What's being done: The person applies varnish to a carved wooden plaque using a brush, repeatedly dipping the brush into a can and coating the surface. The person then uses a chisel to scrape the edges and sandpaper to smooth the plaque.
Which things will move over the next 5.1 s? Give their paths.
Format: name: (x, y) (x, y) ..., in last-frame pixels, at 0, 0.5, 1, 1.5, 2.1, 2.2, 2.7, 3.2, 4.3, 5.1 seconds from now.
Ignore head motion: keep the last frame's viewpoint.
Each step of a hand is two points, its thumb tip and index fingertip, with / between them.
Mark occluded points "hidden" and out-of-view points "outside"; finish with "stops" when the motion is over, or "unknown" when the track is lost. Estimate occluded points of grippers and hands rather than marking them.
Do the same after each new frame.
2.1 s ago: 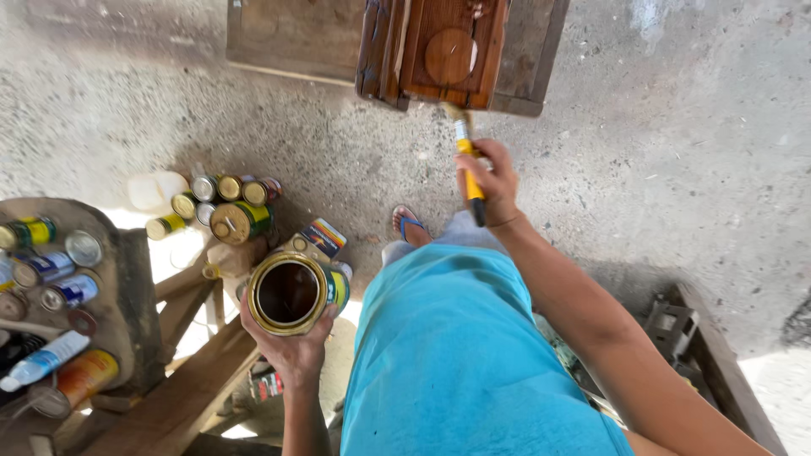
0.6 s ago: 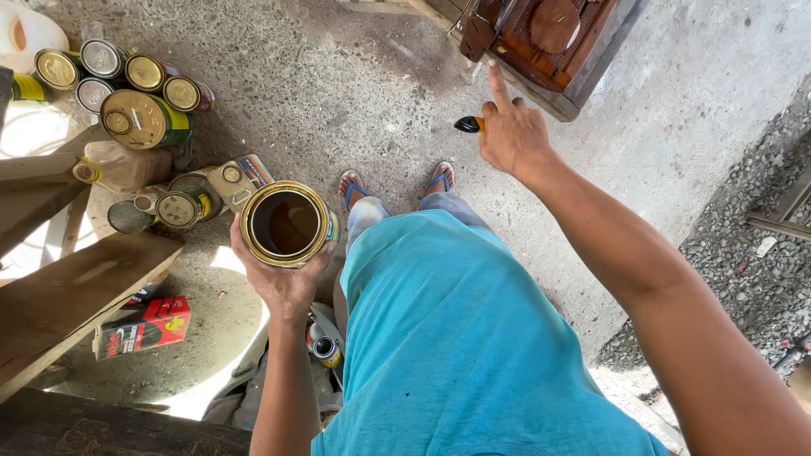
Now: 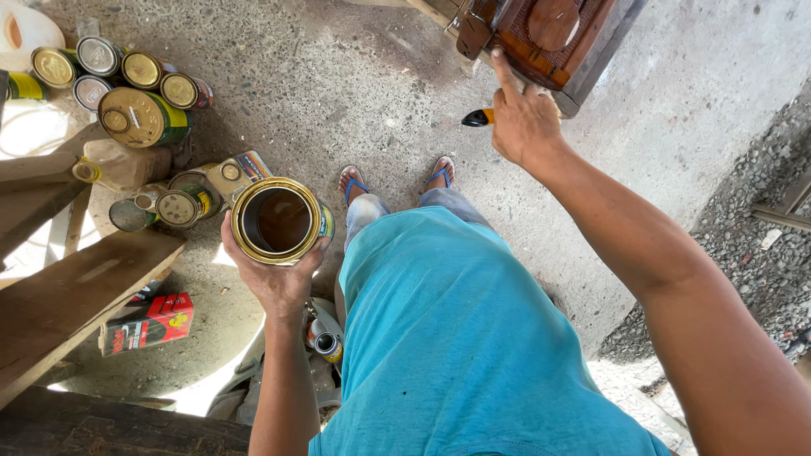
open green and yellow varnish can: (280, 222) (281, 220) (283, 225) (321, 291) (422, 323) (424, 324) (425, 320) (433, 306) (308, 149) (346, 147)
yellow-handled paintbrush: (495, 117) (498, 116) (498, 113) (516, 103) (536, 160) (522, 149) (502, 103) (576, 17) (553, 26) (536, 129)
left hand: (326, 244)/(227, 214) (330, 242)/(231, 211) (330, 244)/(234, 221) (373, 291)/(287, 297) (455, 307)/(392, 337) (458, 308)/(392, 336) (457, 304)/(390, 336) (462, 295)/(390, 320) (349, 191)/(240, 140) (385, 187)/(293, 133)
right hand: (510, 118)/(514, 100) (511, 116)/(511, 94) (512, 117)/(510, 86) (524, 106)/(523, 68) (521, 147)/(520, 141) (512, 141)/(510, 137) (491, 106)/(484, 105) (546, 16)/outside (549, 10)/(548, 10) (512, 154)/(516, 137)

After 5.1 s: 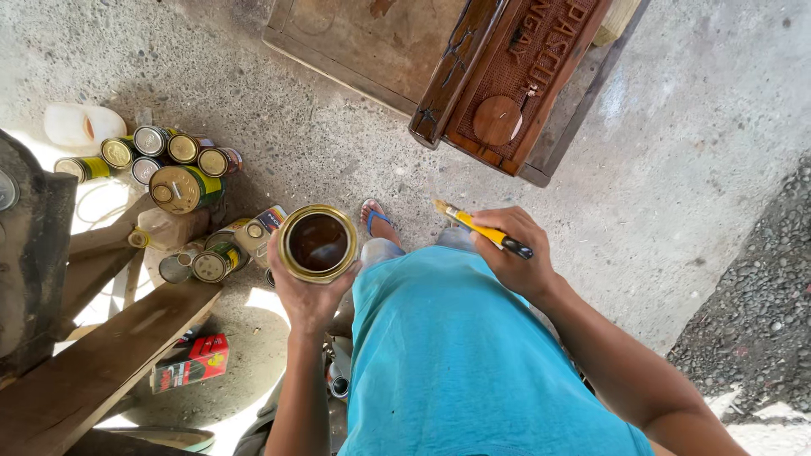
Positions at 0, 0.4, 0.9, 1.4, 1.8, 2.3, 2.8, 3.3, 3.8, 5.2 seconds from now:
open green and yellow varnish can: (318, 244) (359, 224) (370, 227) (364, 221) (340, 118) outside outside stops
yellow-handled paintbrush: (479, 227) (449, 247) (414, 248) (360, 222) (352, 102) outside outside stops
left hand: (361, 268)/(277, 231) (394, 254)/(320, 199) (402, 257)/(334, 198) (400, 253)/(332, 192) (380, 153)/(300, 85) (392, 11)/outside (369, 35)/outside (359, 341)/(346, 332) (422, 221)/(403, 204) (489, 204)/(497, 201)
right hand: (475, 235)/(476, 222) (453, 257)/(458, 240) (427, 257)/(421, 238) (363, 228)/(359, 201) (492, 208)/(503, 186) (533, 354)/(537, 349) (538, 279)/(542, 276) (547, 273)/(550, 272) (631, 247)/(625, 247) outside

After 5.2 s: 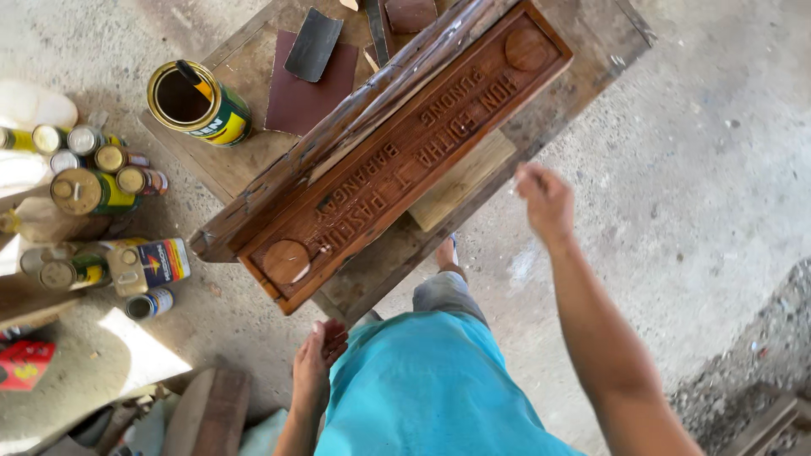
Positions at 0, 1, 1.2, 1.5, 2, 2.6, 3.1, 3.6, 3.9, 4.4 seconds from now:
carved wooden name plaque: (390, 149) (392, 146) (389, 146) (393, 148) (412, 152) (507, 42) (469, 113) (437, 167) (428, 162) (420, 158)
left hand: (314, 325)/(336, 323) (377, 225)/(382, 206) (394, 210)/(408, 194) (399, 205)/(406, 195) (403, 211)/(409, 194) outside (488, 80)/(452, 24) (441, 127)/(426, 109) (426, 106)/(415, 117) (429, 100)/(396, 108)
right hand: (522, 173)/(519, 174) (343, 98)/(372, 91) (376, 122)/(379, 89) (393, 118)/(378, 75) (424, 129)/(407, 84) (532, 27)/outside (462, 191)/(463, 160) (433, 216)/(437, 203) (425, 208)/(441, 190) (425, 204)/(457, 183)

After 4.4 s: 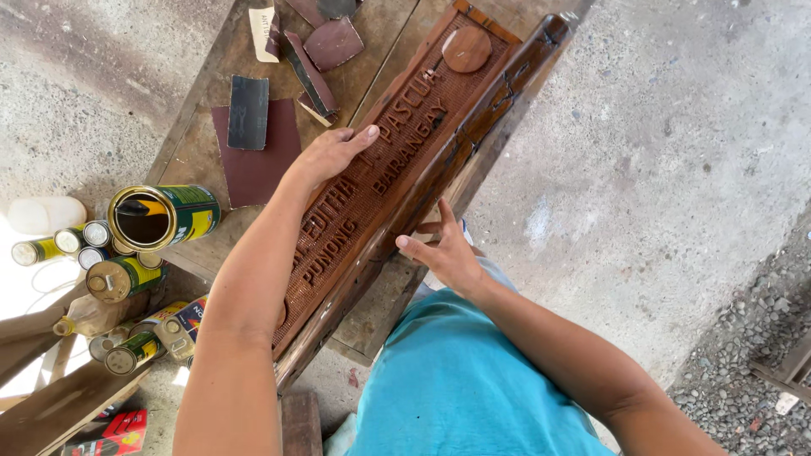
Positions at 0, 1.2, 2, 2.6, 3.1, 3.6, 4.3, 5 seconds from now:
open green and yellow varnish can: (162, 217) (162, 217) (146, 214) outside outside outside outside outside
yellow-handled paintbrush: (143, 208) (143, 208) (156, 192) outside outside (574, 447) outside (413, 353)
carved wooden name plaque: (387, 190) (308, 343) stops
left hand: (379, 128)/(354, 135) outside/(277, 450) (218, 185)/(108, 171) (306, 436)/(205, 429) (507, 434)/(490, 414) (528, 436)/(507, 427) (514, 436)/(466, 414) outside
right hand: (402, 239)/(432, 198) (445, 300)/(436, 292) (394, 367)/(395, 358) outside/(388, 423) (495, 432)/(492, 404) (554, 407)/(556, 395) outside (421, 326)/(428, 309)

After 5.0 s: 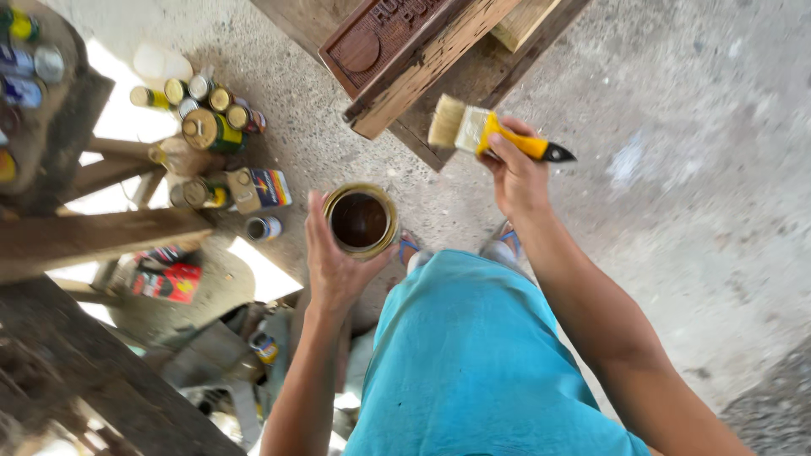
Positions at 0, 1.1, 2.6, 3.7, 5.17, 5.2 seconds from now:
open green and yellow varnish can: (360, 222) (264, 257) (278, 267) (266, 277) (302, 257) (302, 257)
yellow-handled paintbrush: (494, 134) (403, 175) (472, 114) (414, 167) (487, 75) (505, 61)
left hand: (394, 250)/(310, 197) (290, 282)/(193, 246) (294, 291)/(200, 254) (283, 299)/(195, 265) (317, 283)/(232, 250) (318, 283)/(232, 250)
right hand: (501, 137)/(513, 122) (411, 166)/(424, 157) (444, 141)/(455, 127) (399, 181)/(404, 173) (464, 103)/(470, 94) (470, 101)/(478, 92)

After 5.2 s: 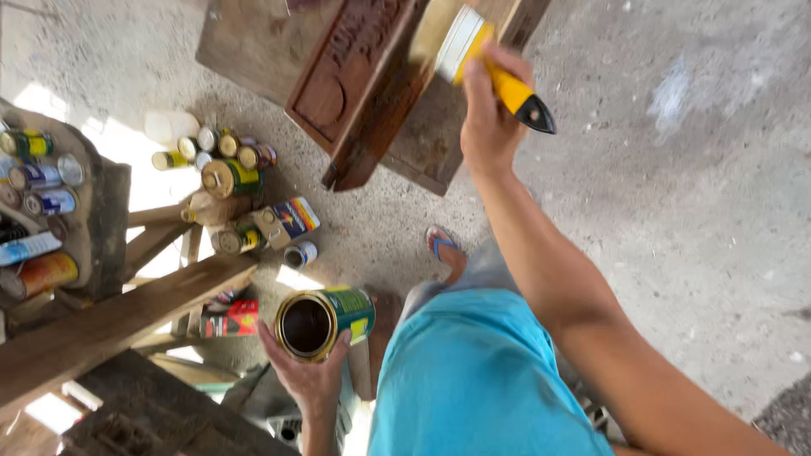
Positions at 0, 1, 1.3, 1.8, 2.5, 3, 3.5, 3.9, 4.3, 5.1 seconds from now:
open green and yellow varnish can: (322, 322) (331, 313) (334, 313) (327, 323) (319, 326) (319, 324) (315, 329) (326, 327) (405, 272) (627, 168)
yellow-handled paintbrush: (483, 65) (499, 66) (450, 128) (442, 141) (466, 107) (452, 128) (396, 198) (417, 185) (506, 133) (659, 134)
left hand: (347, 334)/(258, 323) (357, 326)/(266, 314) (360, 326)/(268, 311) (351, 338)/(262, 323) (341, 341)/(256, 325) (346, 339)/(260, 324) (353, 341)/(259, 335) (365, 338)/(279, 329) (447, 287)/(363, 261) (656, 204)/(602, 125)
right hand: (457, 110)/(464, 97) (491, 86)/(496, 77) (440, 130)/(444, 121) (445, 134)/(447, 124) (461, 109)/(465, 92) (447, 136)/(453, 118) (401, 211)/(392, 206) (416, 194)/(416, 186) (516, 154)/(513, 122) (650, 157)/(647, 133)

